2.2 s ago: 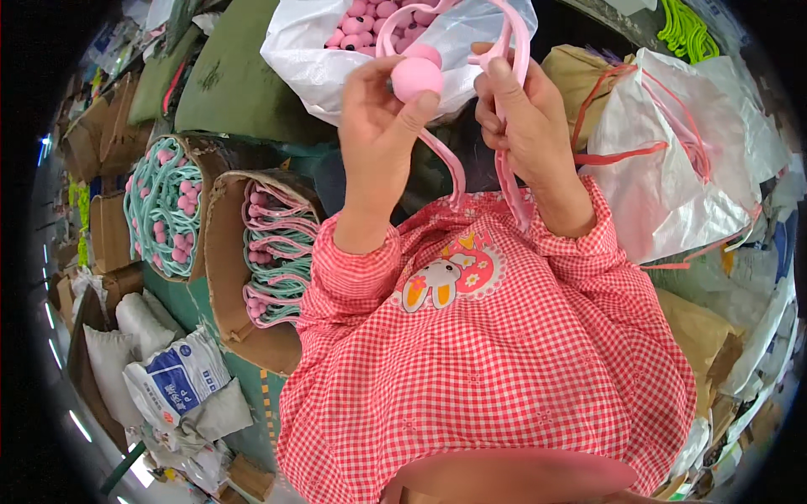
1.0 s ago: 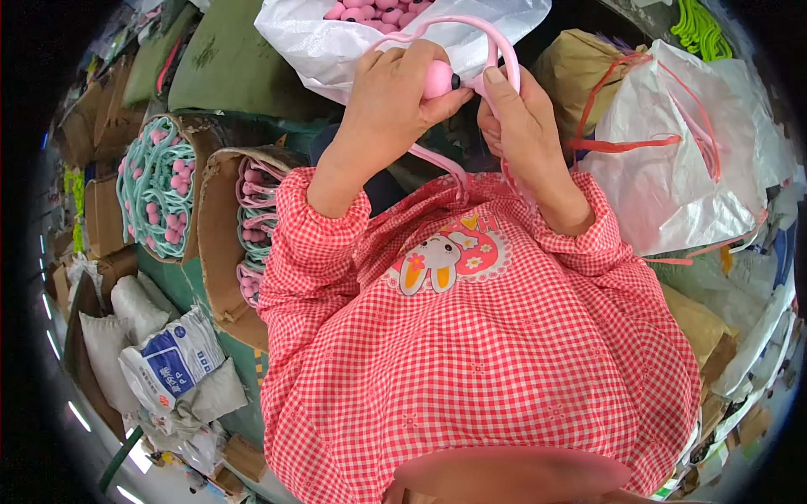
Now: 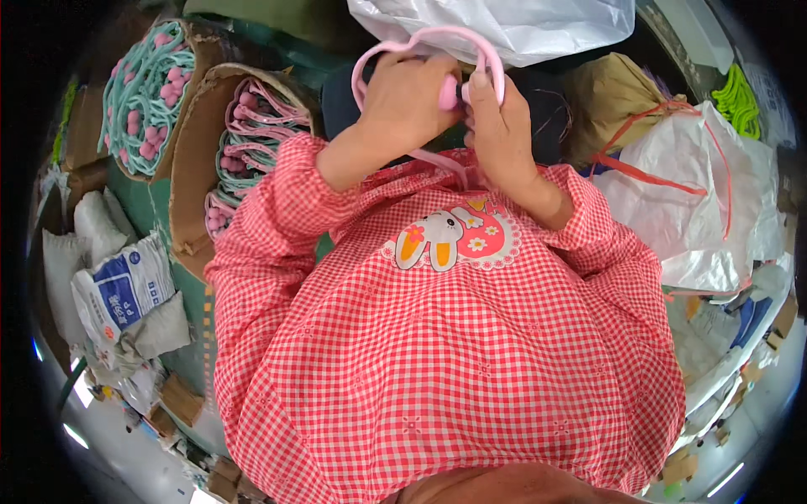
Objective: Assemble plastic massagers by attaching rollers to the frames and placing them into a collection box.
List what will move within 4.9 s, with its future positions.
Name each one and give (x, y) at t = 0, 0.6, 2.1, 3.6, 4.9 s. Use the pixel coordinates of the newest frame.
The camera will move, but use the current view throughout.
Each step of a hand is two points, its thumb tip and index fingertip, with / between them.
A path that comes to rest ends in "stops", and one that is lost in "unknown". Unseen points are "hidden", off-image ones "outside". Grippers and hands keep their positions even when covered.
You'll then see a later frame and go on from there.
pink massager frame: (485, 69) (296, 72) (259, 147) hidden hidden
pink massager frame: hidden hidden hidden (727, 151) (633, 71)
left hand: (455, 101)/(451, 77) (372, 42)/(344, 1) (274, 159)/(272, 154) (383, 27)/(393, 19) outside
right hand: (475, 74)/(463, 81) outside/(377, 17) (647, 206)/(662, 182) (753, 173)/(753, 173) (673, 90)/(646, 79)

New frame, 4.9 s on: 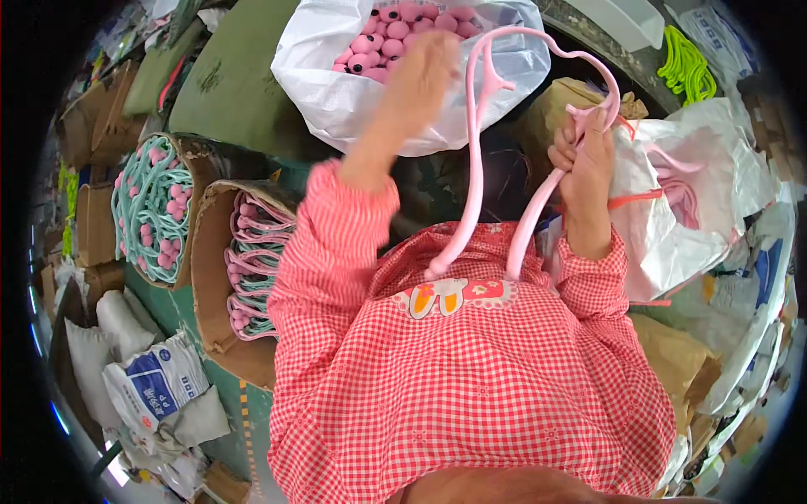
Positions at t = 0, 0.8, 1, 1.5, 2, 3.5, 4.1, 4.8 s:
pink massager frame: (555, 107) (550, 112) (546, 108) (502, 118) (514, 125) (294, 181) (330, 190) (384, 161)
pink roller ball: hidden (397, 41) (397, 62) (441, 117) (467, 137) (328, 123) (280, 184) (326, 178)
left hand: (438, 57)/(439, 51) (394, 52)/(382, 34) (387, 72)/(390, 41) (451, 135)/(428, 93) (480, 150)/(469, 115) (246, 154)/(254, 126) (239, 162)/(242, 151) (314, 175)/(297, 153)
right hand: (596, 107)/(569, 108) (577, 110)/(553, 111) (573, 106)/(548, 108) (516, 110)/(496, 117) (522, 118)/(507, 117) (354, 71)/(366, 120) (362, 48)/(370, 49) (396, 84)/(374, 78)

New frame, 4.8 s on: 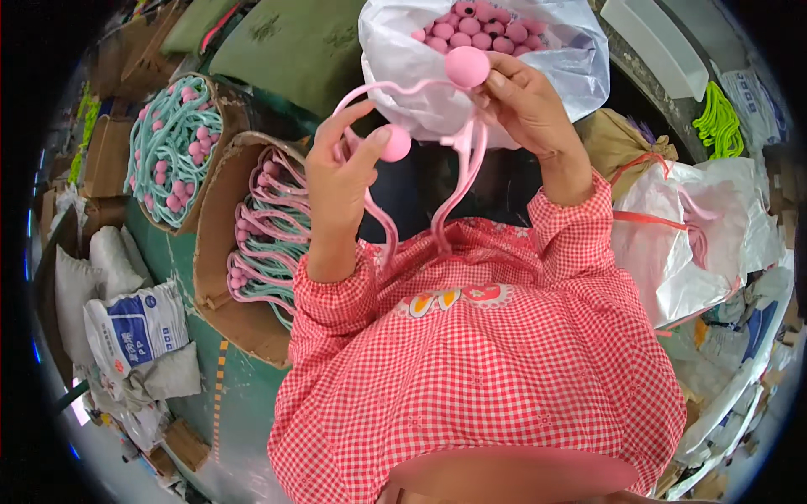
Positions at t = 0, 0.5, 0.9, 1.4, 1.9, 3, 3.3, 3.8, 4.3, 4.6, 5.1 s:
pink massager frame: (454, 141) (460, 173) (390, 132) (444, 143) (464, 128) (439, 148) (426, 153) (410, 157) (373, 154) (301, 152) (276, 280)
pink roller ball: (392, 142) (385, 167) (385, 159) (385, 149) (404, 142) hidden hidden hidden (319, 105) (262, 162) (264, 246)
pink roller ball: (467, 67) (425, 143) (424, 165) (357, 136) (346, 142) (404, 168) (402, 174) (377, 138) (349, 98) (281, 146) (281, 257)
left hand: (383, 136)/(367, 111) (443, 167)/(410, 127) (449, 167)/(422, 131) (368, 147)/(351, 131) (371, 153)/(339, 127) (413, 188)/(409, 156) (420, 195)/(413, 169) (398, 147)/(391, 134) (352, 176)/(302, 170) (293, 219)/(293, 210) (231, 283)/(239, 290)
right hand: (487, 73)/(461, 63) (448, 144)/(440, 111) (434, 152)/(440, 138) (472, 123)/(501, 121) (459, 129)/(453, 131) (435, 150)/(436, 151) (419, 152)/(417, 165) (415, 117)/(408, 132) (391, 58)/(372, 81) (341, 116)/(339, 118) (449, 135)/(443, 134)

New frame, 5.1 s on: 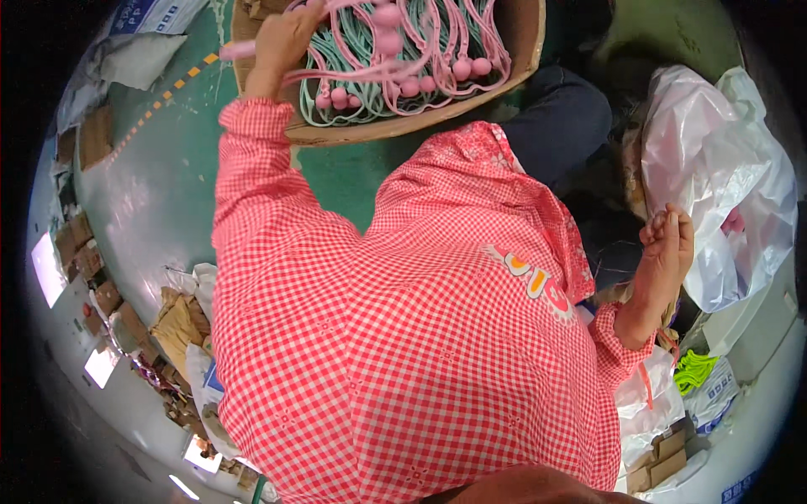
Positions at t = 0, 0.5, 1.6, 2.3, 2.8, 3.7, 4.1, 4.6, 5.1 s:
pink massager frame: (359, 57) (362, 80) (375, 31) (446, 39) hidden hidden hidden hidden hidden
pink massager frame: hidden hidden hidden hidden (704, 400) (613, 138) (586, 123) (655, 165) (650, 182)
pink roller ball: hidden hidden hidden hidden hidden hidden (741, 200) (688, 232) (675, 225)
left hand: (308, 13)/(304, 27) (371, 74)/(350, 67) (373, 68)/(370, 72) (464, 14)/(466, 1) (674, 173)/(682, 172) (581, 61)/(608, 95) (576, 57)/(586, 77) (662, 184)/(662, 159) (662, 213)/(659, 199)
right hand: (671, 213)/(666, 201) (661, 235)/(656, 225) (613, 409)/(620, 405) (642, 366)/(649, 364) (692, 432)/(695, 431) (722, 200)/(731, 190) (733, 206)/(747, 202) (670, 235)/(706, 222) (670, 229)/(699, 217)

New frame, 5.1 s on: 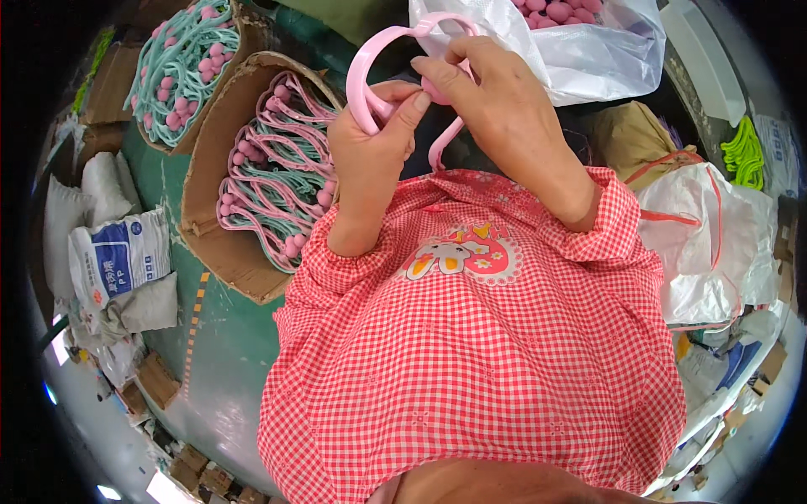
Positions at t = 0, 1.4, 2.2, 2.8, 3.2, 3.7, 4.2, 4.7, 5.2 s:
pink massager frame: (385, 101) (401, 104) (401, 113) (403, 120) (404, 112) (378, 103) (410, 75) (484, 49) (476, 47)
pink roller ball: (438, 88) (440, 103) (441, 111) (436, 114) (429, 110) (408, 103) (458, 73) (544, 58) (542, 61)
left hand: (422, 97)/(417, 94) (369, 65)/(395, 86) (410, 109)/(396, 94) (382, 105)/(398, 101) (389, 95)/(403, 100) (386, 99)/(386, 111) (425, 77)/(423, 74) (516, 59)/(512, 47) (508, 45)/(508, 51)
right hand: (452, 94)/(429, 61) (432, 117)/(438, 76) (439, 126)/(440, 97) (433, 126)/(435, 102) (435, 127)/(431, 104) (416, 106)/(416, 85) (551, 90)/(525, 81) (616, 97)/(601, 87) (599, 94)/(639, 79)

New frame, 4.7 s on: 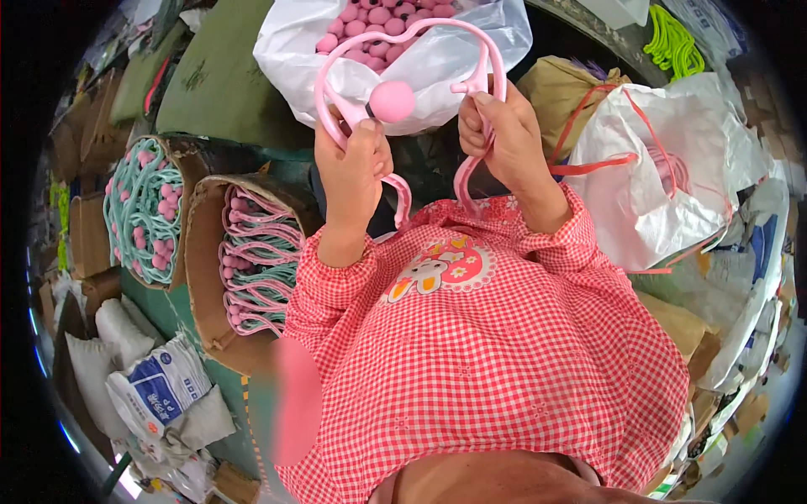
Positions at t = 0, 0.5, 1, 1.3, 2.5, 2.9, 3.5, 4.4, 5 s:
pink massager frame: (353, 113) (345, 116) (366, 164) (373, 166) outside (708, 35) (676, 34) stops
pink roller ball: (392, 101) (388, 107) (399, 176) (404, 173) hidden hidden hidden hidden hidden
pink massager frame: hidden hidden hidden hidden hidden hidden hidden (655, 169) (710, 149)
left hand: (368, 120)/(363, 108) (349, 118)/(358, 116) (363, 168)/(372, 175) (371, 171)/(379, 178) (286, 29)/(329, 5) (385, 99)/(393, 108) (352, 111)/(358, 116) (369, 131)/(378, 130) (375, 160)/(382, 150)
right hand: (477, 90)/(461, 89) (455, 102)/(485, 60) (408, 179)/(406, 152) (405, 174)/(410, 155) (567, 83)/(554, 80) (702, 58)/(701, 59) (689, 38)/(694, 40) (612, 189)/(613, 170) (747, 157)/(754, 150)

